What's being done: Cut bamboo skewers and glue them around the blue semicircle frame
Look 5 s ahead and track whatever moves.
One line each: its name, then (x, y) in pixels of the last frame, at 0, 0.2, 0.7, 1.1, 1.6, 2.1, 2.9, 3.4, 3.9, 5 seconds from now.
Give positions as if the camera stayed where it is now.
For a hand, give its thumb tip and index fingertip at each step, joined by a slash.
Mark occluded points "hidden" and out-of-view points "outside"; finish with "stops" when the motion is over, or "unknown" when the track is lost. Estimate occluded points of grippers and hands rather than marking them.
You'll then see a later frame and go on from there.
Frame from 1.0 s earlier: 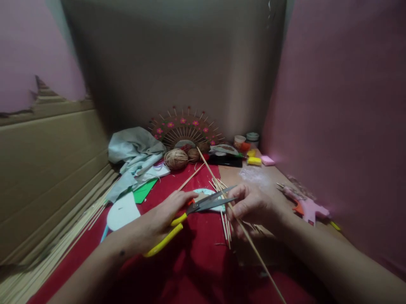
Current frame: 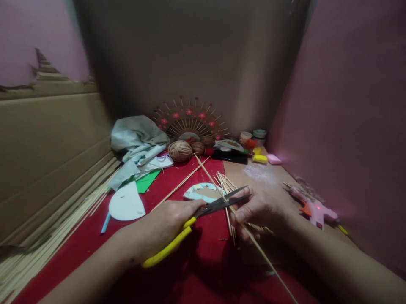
scissors with red and yellow handles: (192, 220) (191, 219) (188, 218) (182, 210) (186, 210) (186, 212) (186, 216) (188, 218) (178, 208) (141, 196)
bamboo skewer: (261, 252) (262, 253) (266, 254) (256, 222) hidden hidden hidden hidden hidden hidden
bamboo skewer: (242, 223) (242, 224) (242, 222) (240, 214) (233, 206) (232, 204) (229, 202) (231, 202) (250, 189) (246, 221)
left hand: (196, 224)/(210, 213) (190, 226)/(206, 214) (180, 226)/(194, 221) (184, 219)/(184, 219) (181, 221)/(194, 213) unknown
right hand: (235, 219)/(232, 222) (234, 218)/(234, 223) (230, 205)/(231, 208) (231, 171)/(234, 176) (219, 193)/(218, 199) (218, 197)/(215, 204) (217, 197)/(217, 206) (219, 196)/(221, 205) (236, 176)/(236, 180) (219, 197)/(217, 207)

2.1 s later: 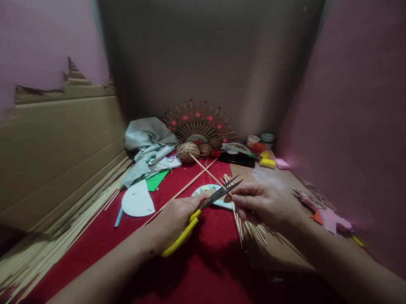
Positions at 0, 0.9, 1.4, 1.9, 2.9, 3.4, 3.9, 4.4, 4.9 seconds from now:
scissors with red and yellow handles: (196, 210) (197, 214) (197, 217) (189, 206) (154, 193) stops
bamboo skewer: (241, 205) (239, 203) (241, 203) (260, 192) (255, 223) (278, 242) (243, 224) (240, 197) (237, 178)
bamboo skewer: hidden hidden hidden hidden hidden hidden hidden (188, 176) (252, 132)
right hand: (228, 197)/(224, 204) (227, 198)/(226, 206) (229, 197)/(230, 206) (246, 178)/(246, 182) (228, 198)/(226, 207) (238, 185)/(237, 191) (243, 175)/(242, 175) (251, 175)/(251, 169) (237, 179)/(236, 175)

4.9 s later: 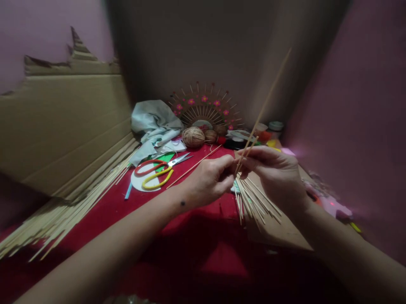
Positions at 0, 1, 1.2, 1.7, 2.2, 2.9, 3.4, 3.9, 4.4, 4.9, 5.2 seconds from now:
scissors with red and yellow handles: (160, 171) (160, 171) (160, 171) (160, 171) (160, 171) (185, 169) (202, 179) (211, 184) (214, 187) (210, 186) (207, 167)
bamboo skewer: (242, 158) (241, 150) (240, 149) (241, 149) (253, 217) (275, 214) (287, 210) (276, 215) (280, 219) (276, 218) (285, 210)
bamboo skewer: (261, 111) (255, 114) (252, 120) (250, 125) (248, 192) (261, 188) (271, 182) (257, 189) (259, 193) (259, 192) (259, 186)
left hand: (233, 178)/(235, 179) (227, 190)/(227, 197) (227, 191)/(227, 196) (225, 191)/(226, 196) (188, 173)/(189, 169) (183, 180)/(183, 173) (194, 192)/(203, 176) (203, 197)/(210, 189) (209, 200)/(211, 198) (200, 196)/(207, 195) (203, 180)/(206, 181)
right hand: (241, 159)/(241, 155) (232, 167)/(230, 165) (233, 167)/(230, 166) (233, 154)/(227, 158) (236, 161)/(235, 166) (256, 180)/(249, 186) (269, 181)/(262, 187) (259, 189)/(252, 199) (256, 190)/(253, 200) (253, 186)/(248, 193) (253, 165)/(247, 172)

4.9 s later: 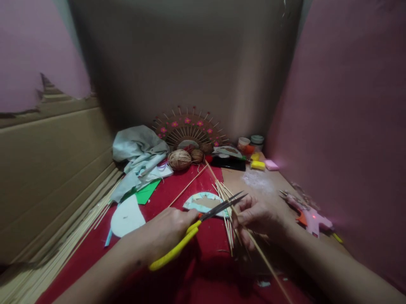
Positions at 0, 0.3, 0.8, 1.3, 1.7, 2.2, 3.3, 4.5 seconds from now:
scissors with red and yellow handles: (196, 225) (191, 204) (184, 203) (189, 205) (192, 209) (197, 210) (192, 220) (145, 202)
bamboo skewer: (262, 255) (270, 241) (252, 220) hidden hidden hidden hidden hidden
bamboo skewer: (244, 225) (245, 216) (240, 206) (230, 197) (230, 196) (230, 194) (226, 200) (250, 231)
left hand: (188, 233)/(195, 229) (190, 214)/(193, 215) (185, 213)/(186, 214) (184, 220)/(187, 214) (194, 212)/(193, 213) (193, 216)/(196, 212) (196, 218)/(198, 218) (197, 198)/(201, 182)
right hand: (238, 218)/(234, 226) (236, 195)/(232, 199) (219, 178)/(223, 181) (213, 186)/(216, 194) (215, 191)/(220, 197) (214, 187)/(221, 194) (224, 197)/(223, 203) (214, 203)/(214, 209)

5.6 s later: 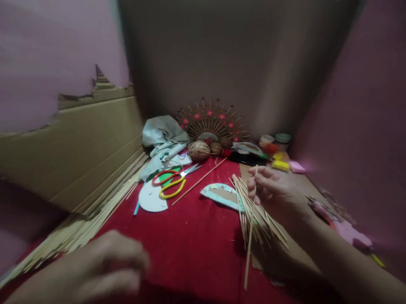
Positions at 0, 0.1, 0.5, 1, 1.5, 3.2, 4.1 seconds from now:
scissors with red and yellow handles: (174, 180) (174, 180) (174, 180) (174, 180) (174, 180) (177, 181) (212, 201)
bamboo skewer: (251, 226) (245, 208) (236, 193) (244, 185) (235, 181) (256, 245) (271, 250)
bamboo skewer: (199, 181) (199, 181) (200, 176) (260, 150) (238, 148) (246, 219) (261, 212)
right hand: (252, 175)/(251, 174) (253, 174)/(253, 171) (236, 185)/(234, 188) (241, 190)/(233, 188) (231, 190)/(228, 194) (237, 207)/(238, 211) (256, 214)/(253, 221)

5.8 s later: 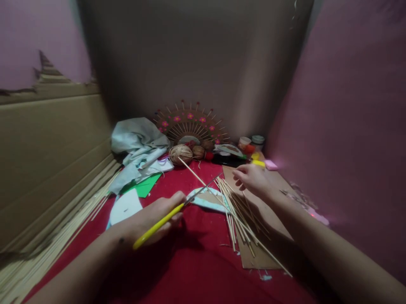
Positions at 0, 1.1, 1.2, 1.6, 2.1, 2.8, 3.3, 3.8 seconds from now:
scissors with red and yellow handles: (180, 207) (182, 207) (183, 207) (184, 211) (183, 206) (184, 207) (168, 190) (148, 194)
bamboo skewer: (231, 209) (224, 191) (224, 191) (222, 196) (220, 189) (218, 187) (241, 186) (246, 217)
left hand: (179, 223)/(180, 216) (176, 216)/(179, 212) (179, 215)/(180, 211) (183, 214)/(184, 212) (181, 213)/(182, 209) (176, 219)/(182, 213) (170, 195)/(163, 196) (208, 193)/(211, 183)
right hand: (227, 176)/(232, 181) (215, 186)/(222, 192) (212, 188)/(218, 194) (215, 192)/(215, 198) (209, 181)/(214, 192) (206, 181)/(213, 185) (221, 169)/(224, 171) (214, 198)/(223, 207)

